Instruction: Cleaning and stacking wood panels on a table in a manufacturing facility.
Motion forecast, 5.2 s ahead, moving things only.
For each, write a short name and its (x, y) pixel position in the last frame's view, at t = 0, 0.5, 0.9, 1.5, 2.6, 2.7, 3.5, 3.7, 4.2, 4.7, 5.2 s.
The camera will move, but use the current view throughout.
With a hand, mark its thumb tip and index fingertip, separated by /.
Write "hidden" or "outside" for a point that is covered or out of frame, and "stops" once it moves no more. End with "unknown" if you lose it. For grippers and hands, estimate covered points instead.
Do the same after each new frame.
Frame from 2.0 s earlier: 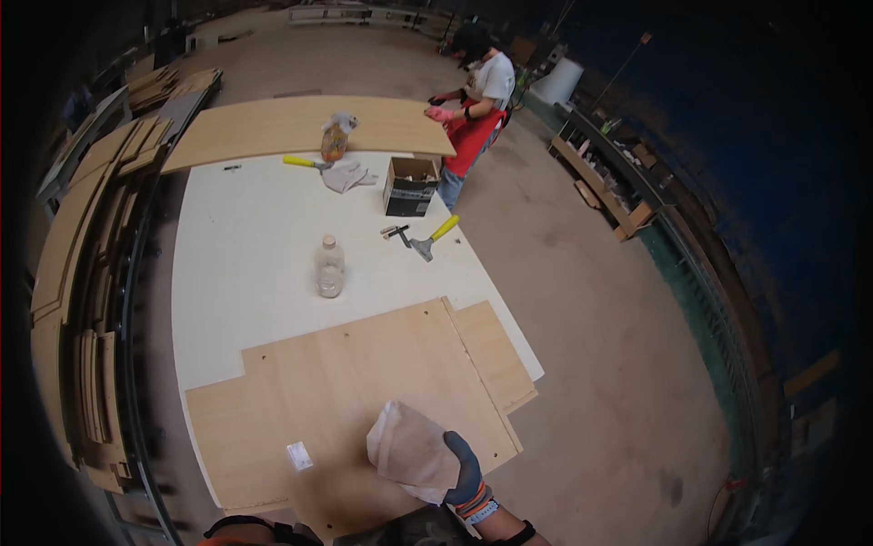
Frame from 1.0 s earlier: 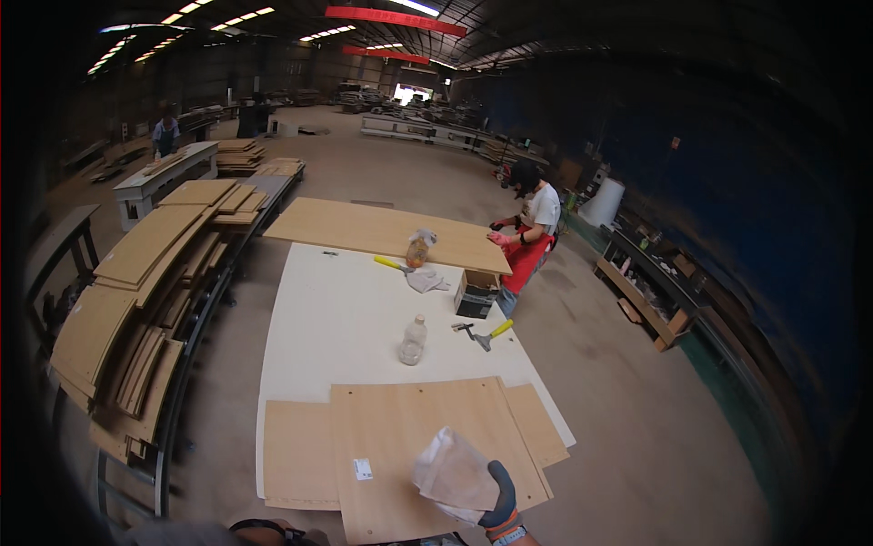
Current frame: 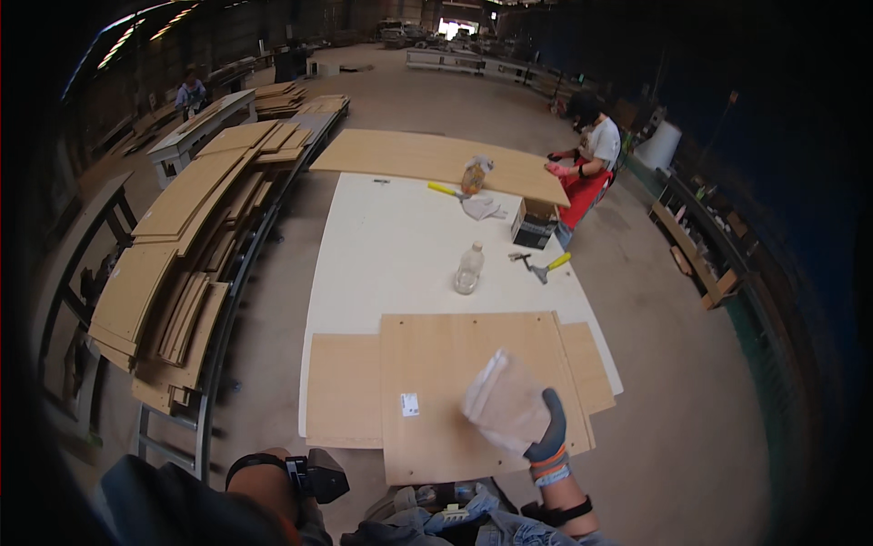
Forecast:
white cleaning cloth: (505, 401) (537, 395) (492, 324) (476, 317) (381, 468) (398, 483) (459, 483) (569, 437) (543, 461) (592, 430) (563, 350)
right hand: (551, 389)/(513, 378) (556, 381)/(548, 373) (463, 333)/(479, 314) (451, 331)/(460, 308) (390, 502)/(366, 480) (413, 518)/(386, 500) (448, 516)/(439, 488) (547, 457)/(561, 435) (513, 476)/(530, 453) (572, 438)/(585, 426) (540, 351)/(557, 339)

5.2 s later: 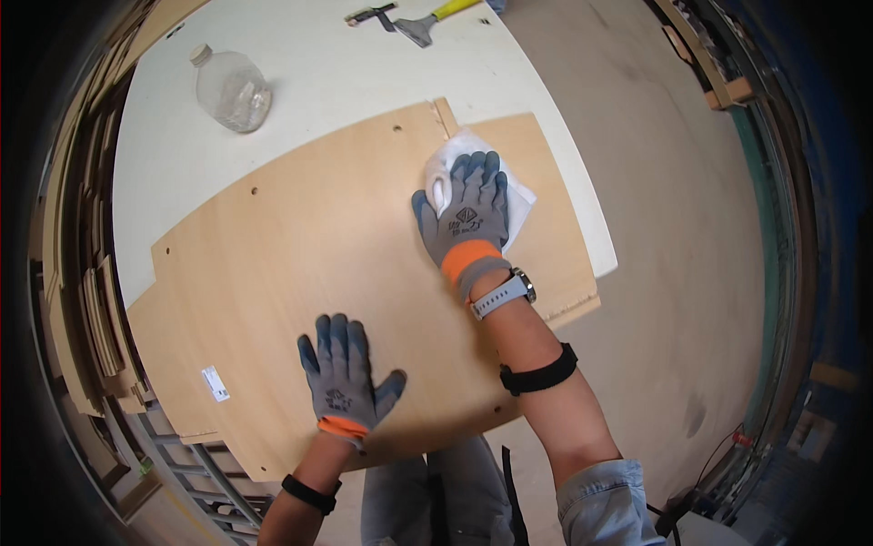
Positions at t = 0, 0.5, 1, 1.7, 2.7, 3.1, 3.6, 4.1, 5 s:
white cleaning cloth: (477, 184) (315, 177) (357, 150) (340, 157) (374, 452) hidden hidden hidden (629, 348)
light wood panel with label and holes: (341, 287) (341, 287) (341, 287) (341, 287) (341, 287) (341, 287) (341, 287) (291, 272) (217, 125)
left hand: (393, 374)/(350, 322) (410, 391)/(370, 348) (406, 379)/(369, 339) (275, 424)/(243, 440) (309, 441)/(268, 425) (387, 394)/(376, 358) (386, 380)/(378, 356) (354, 418)/(352, 381) (95, 158)/(134, 108)
right hand: (421, 198)/(463, 159) (264, 224)/(277, 172) (313, 197)/(327, 146) (328, 216)/(326, 161) (406, 446)/(385, 422) (597, 357)/(575, 314) (594, 345)/(574, 298) (575, 332)/(558, 282) (689, 361)/(657, 316)

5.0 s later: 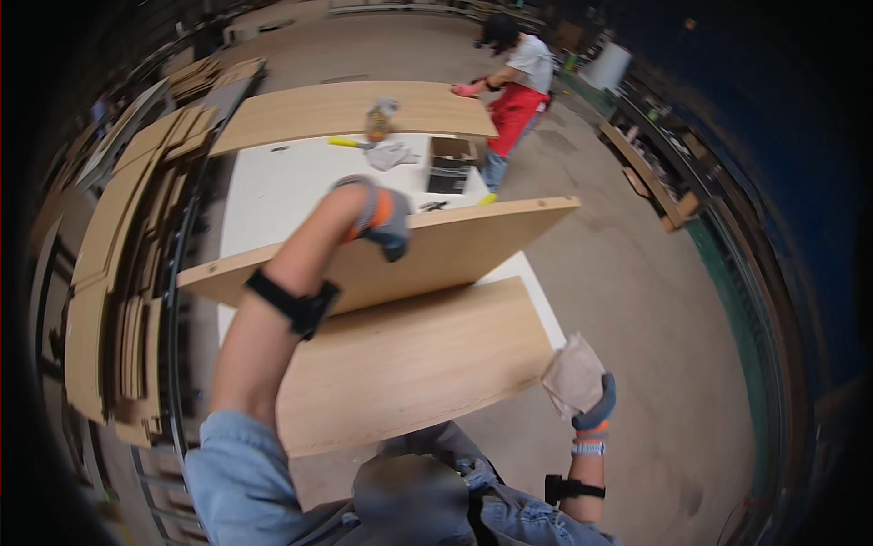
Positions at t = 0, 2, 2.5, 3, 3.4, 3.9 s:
white cleaning cloth: (574, 374) (531, 309) (523, 287) (559, 313) (558, 317) (515, 351)
light wood panel with label and holes: (382, 259) (404, 339) (396, 338) (399, 346) (408, 356) (399, 351)
left hand: (386, 254)/(385, 240) (260, 341)/(268, 359) (279, 325)/(281, 347) (288, 329)/(283, 355) (313, 406)/(290, 416) (329, 428)/(300, 439)
right hand: (608, 372)/(586, 357) (530, 262)/(516, 266) (545, 277)/(529, 278) (592, 307)/(567, 296) (565, 310)/(555, 318) (511, 345)/(513, 355)

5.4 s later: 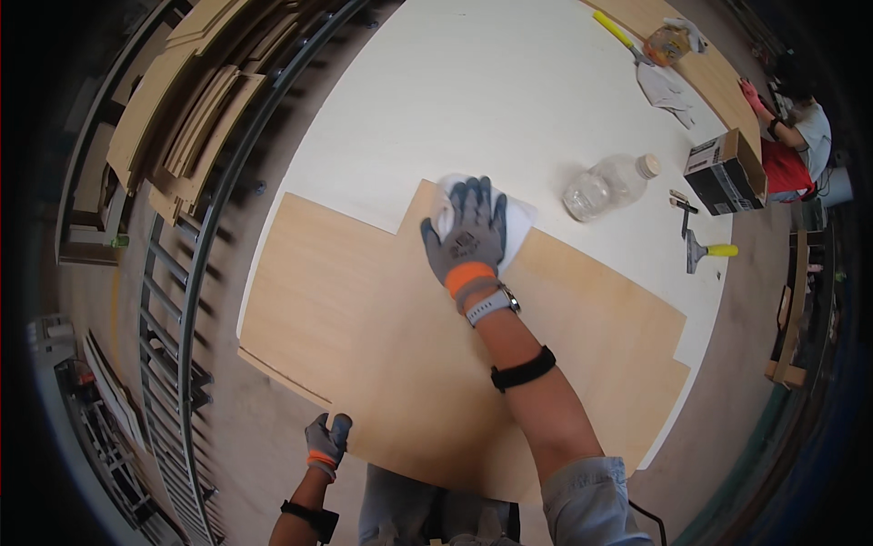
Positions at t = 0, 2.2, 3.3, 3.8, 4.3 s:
white cleaning cloth: hidden (382, 422) (574, 490) (659, 363) (661, 360)
left hand: (343, 415)/(341, 425) (303, 408)/(341, 403) (447, 411)/(444, 378) (525, 409)/(539, 370) (519, 418)/(532, 376)

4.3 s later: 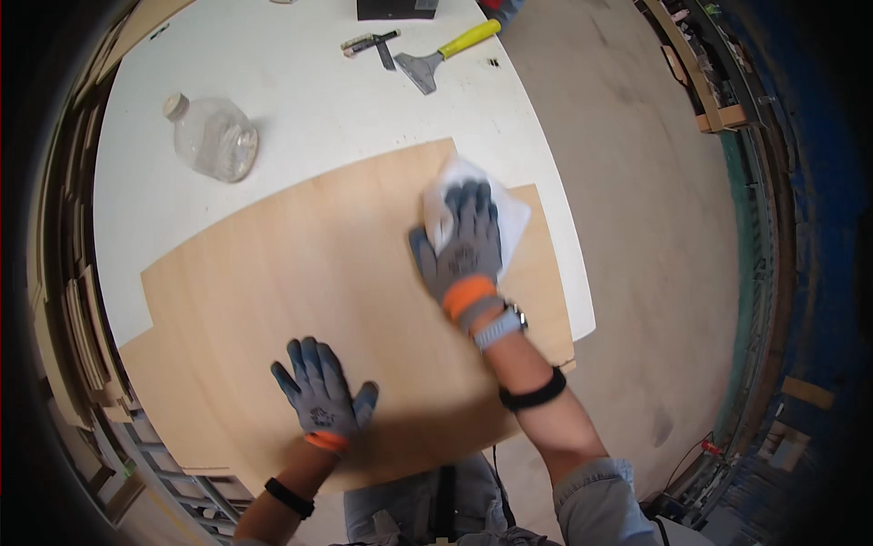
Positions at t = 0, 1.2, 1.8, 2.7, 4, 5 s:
white cleaning cloth: (475, 212) (446, 167) (430, 202) (435, 162) (375, 364) (456, 158)
light wood panel with label and holes: (334, 314) (334, 314) (334, 314) (334, 314) (334, 314) (317, 321)
left hand: (364, 386)/(320, 346) (366, 394)/(318, 358) (375, 392)/(326, 355) (372, 384)/(325, 347) (250, 409)/(208, 411) (243, 425)/(204, 424)
right hand: (413, 234)/(456, 192) (400, 183)/(436, 150) (416, 214)/(428, 172) (392, 184)/(421, 146) (347, 391)/(355, 345) (409, 186)/(443, 144)

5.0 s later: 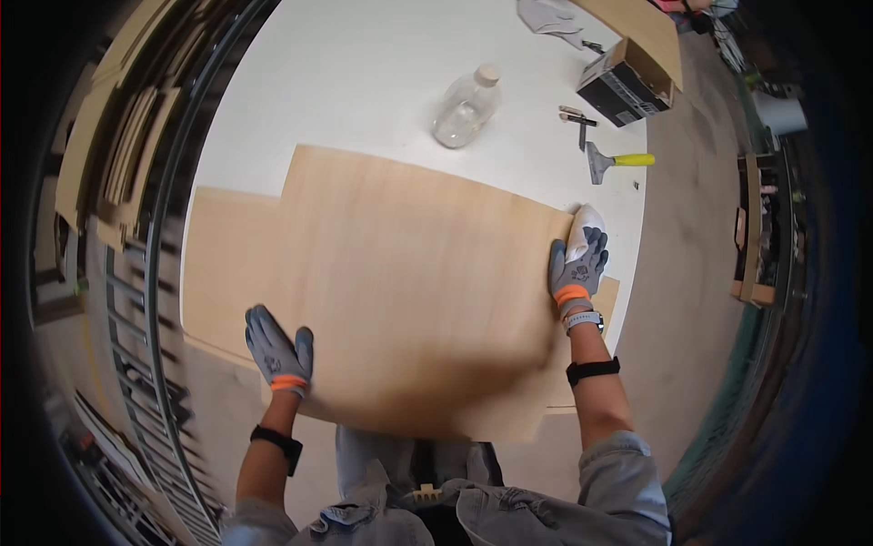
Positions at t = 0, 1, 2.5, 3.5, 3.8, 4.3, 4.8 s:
white cleaning cloth: (587, 238) (293, 238) (450, 360) (328, 324) (180, 297) (127, 251) (123, 224)
left hand: (298, 332)/(257, 311) (307, 339)/(272, 312) (273, 365)/(275, 362) (207, 407)/(214, 405) (254, 491)/(260, 488) (215, 468)/(217, 466) (150, 387)/(155, 393)
right hand: (549, 236)/(582, 222) (275, 284)/(270, 252) (407, 368)/(433, 346) (393, 349)/(348, 295) (195, 285)/(178, 270) (130, 230)/(124, 227) (130, 198)/(126, 201)

